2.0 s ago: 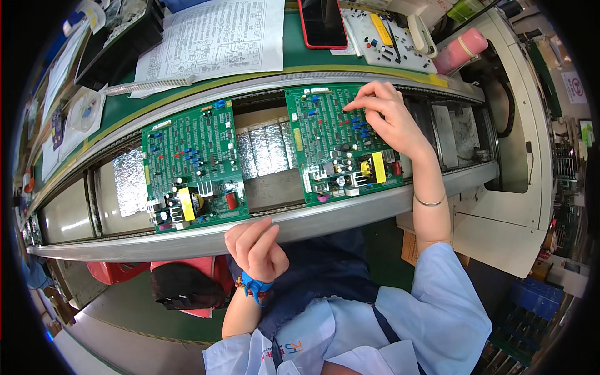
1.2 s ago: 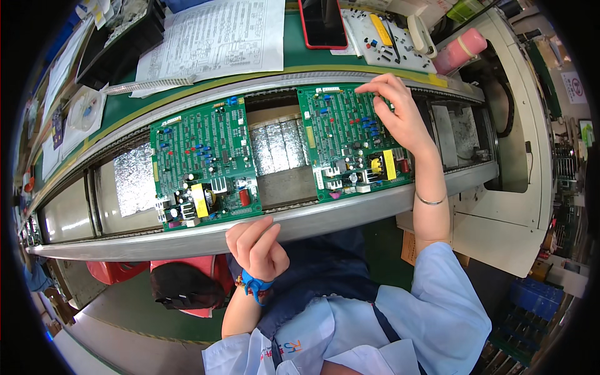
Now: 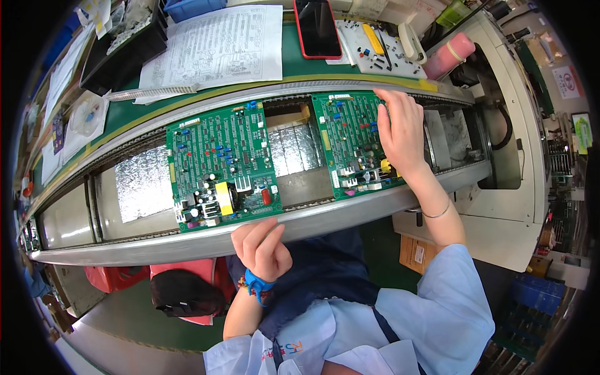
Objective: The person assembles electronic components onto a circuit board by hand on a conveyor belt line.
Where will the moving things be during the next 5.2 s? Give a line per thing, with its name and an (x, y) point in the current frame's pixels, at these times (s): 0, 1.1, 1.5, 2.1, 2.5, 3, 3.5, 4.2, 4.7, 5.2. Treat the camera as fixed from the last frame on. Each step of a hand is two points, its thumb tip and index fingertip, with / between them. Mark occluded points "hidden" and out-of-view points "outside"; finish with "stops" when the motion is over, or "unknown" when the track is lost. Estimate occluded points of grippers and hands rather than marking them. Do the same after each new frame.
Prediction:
green circuit board: (362, 142) (362, 142) (362, 142) (362, 142) (362, 142) (362, 142) (356, 136) (376, 130) (399, 125) (403, 122)
thin metal tweezers: hidden hidden (202, 197) (186, 211) (240, 161) (306, 140) (307, 150) (330, 138) (357, 131) (365, 128)
left hand: (271, 236)/(280, 226) (264, 238)/(266, 228) (245, 256)/(244, 249) (203, 252)/(199, 242) (203, 248)/(200, 236) (214, 250)/(211, 237) (215, 250)/(214, 235) (245, 239)/(246, 220) (268, 226)/(267, 198) (275, 213)/(273, 191)
right hand: (380, 109)/(378, 91) (295, 117)/(291, 109) (210, 198)/(200, 189) (192, 200)/(177, 192) (246, 168)/(249, 162) (316, 155)/(311, 141) (312, 164)/(311, 147) (330, 157)/(333, 144) (355, 150)/(360, 135) (361, 145)/(367, 130)

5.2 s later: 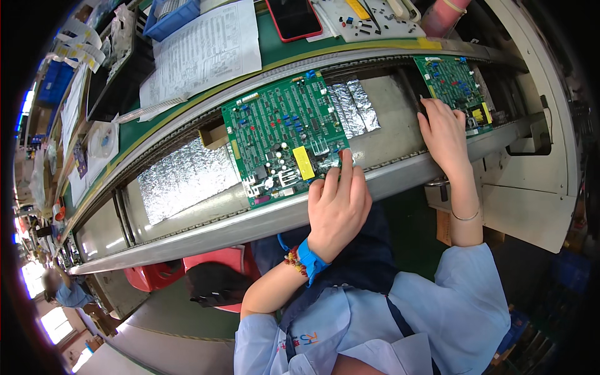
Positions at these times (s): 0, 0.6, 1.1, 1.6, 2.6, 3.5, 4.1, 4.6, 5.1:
green circuit board: (454, 91) (459, 87) (462, 85) (471, 84) (488, 83) (499, 85) (483, 68) stops
green circuit board: (287, 136) (287, 136) (287, 136) (287, 136) (303, 125) (321, 121) (321, 121) (333, 117) (337, 115)
thin metal tweezers: (422, 98) (434, 91) (441, 90) hidden hidden hidden hidden hidden hidden
left hand: (357, 186)/(355, 165) (369, 187)/(368, 168) (370, 166)/(362, 150) (284, 216)/(284, 202) (268, 188)/(269, 163) (256, 202)/(259, 186) stops
right hand: (421, 114)/(424, 100) (434, 107)/(437, 95) (441, 104)/(443, 93) (448, 101)/(452, 90) (469, 99)/(473, 85) (473, 71)/(472, 61) (385, 103)/(374, 91) (387, 108)/(380, 93) (378, 108)/(371, 88)

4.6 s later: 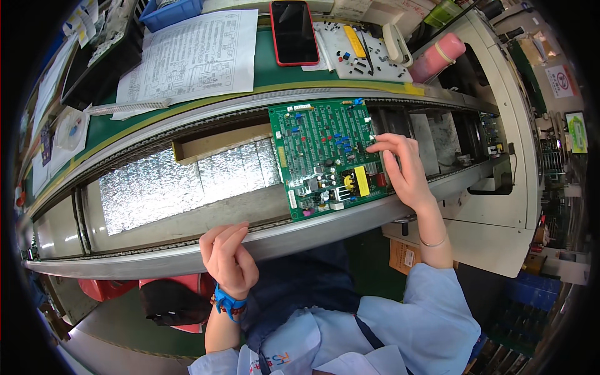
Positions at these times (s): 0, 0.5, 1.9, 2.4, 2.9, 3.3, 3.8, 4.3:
green circuit board: (328, 157) (332, 155) (339, 152) (318, 154) (320, 154) (283, 158) (240, 163) (220, 169)
left hand: (234, 243)/(243, 229) (233, 242)/(241, 228) (227, 239)/(236, 224) (225, 237)/(232, 223) (224, 236)/(231, 222) (226, 236)/(232, 223) (228, 241)/(233, 232) (227, 247)/(231, 238)
right hand: (384, 154)/(378, 138) (375, 153)/(371, 132) (394, 140)/(396, 125) (375, 143)/(379, 126) (379, 144)/(381, 125) (350, 147)/(350, 122) (298, 162)/(292, 126) (275, 156)/(268, 121)

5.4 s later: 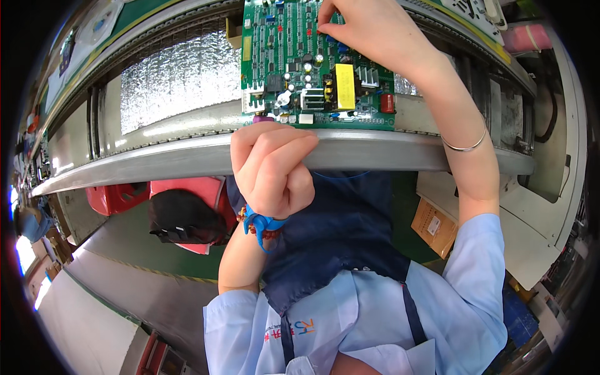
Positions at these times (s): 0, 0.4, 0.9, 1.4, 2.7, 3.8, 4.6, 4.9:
left hand: (294, 150)/(311, 134) (289, 149)/(309, 133) (288, 146)/(307, 132) (285, 146)/(305, 130) (281, 146)/(305, 131) (281, 148)/(299, 133) (285, 139)/(278, 141) (265, 141)/(249, 137)
right hand: (329, 21)/outside (336, 16)/outside (343, 15)/outside (347, 21)/outside (347, 14)/outside (352, 51)/(350, 7) (254, 171)/(243, 140) (270, 138)/(269, 83)

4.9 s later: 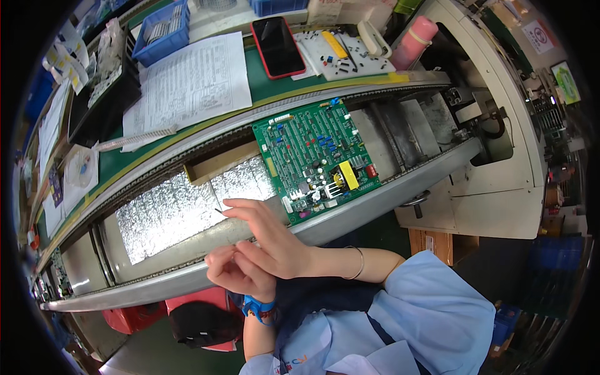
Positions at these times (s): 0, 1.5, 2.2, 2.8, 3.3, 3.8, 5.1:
green circuit board: (314, 157) (379, 139) (428, 122) (445, 117) (448, 114) (461, 110) hidden
thin metal tweezers: (220, 212) hidden hidden (405, 120) (407, 126) hidden hidden
left hand: (240, 250)/(229, 251) (228, 244)/(219, 235) (232, 241)/(224, 231) (236, 239)/(228, 229) (240, 239)/(232, 229) (249, 238)/(243, 227) (106, 293)/(100, 292)
right hand: (242, 249)/(228, 215) (292, 189)/(301, 163) (371, 142)/(383, 130) (400, 130)/(410, 123) (412, 131)/(420, 126) (435, 121)/(443, 119) (302, 231)/(275, 229)

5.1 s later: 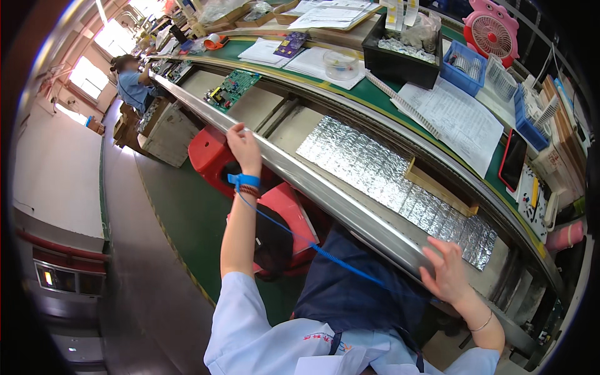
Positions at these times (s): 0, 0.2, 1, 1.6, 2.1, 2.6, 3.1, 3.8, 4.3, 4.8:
green circuit board: (232, 89) (232, 89) (237, 87) (263, 99) (311, 121) (388, 164) (411, 177) (418, 186) stops
left hand: (248, 131)/(243, 125) (230, 119)/(221, 115) (233, 109)/(225, 103) (258, 126)/(253, 117) (316, 168)/(318, 154) (396, 240)/(405, 215) (412, 255)/(423, 226) (395, 257)/(406, 247) (404, 256)/(413, 241) (385, 248)/(395, 239)
right hand: (425, 269)/(426, 248) (412, 271)/(414, 247) (408, 273)/(409, 251) (406, 273)/(407, 250) (406, 272)/(407, 248) (411, 269)/(419, 240) (420, 251)/(438, 220) (438, 246)/(448, 223) (446, 245)/(450, 227) (447, 245)/(452, 227)

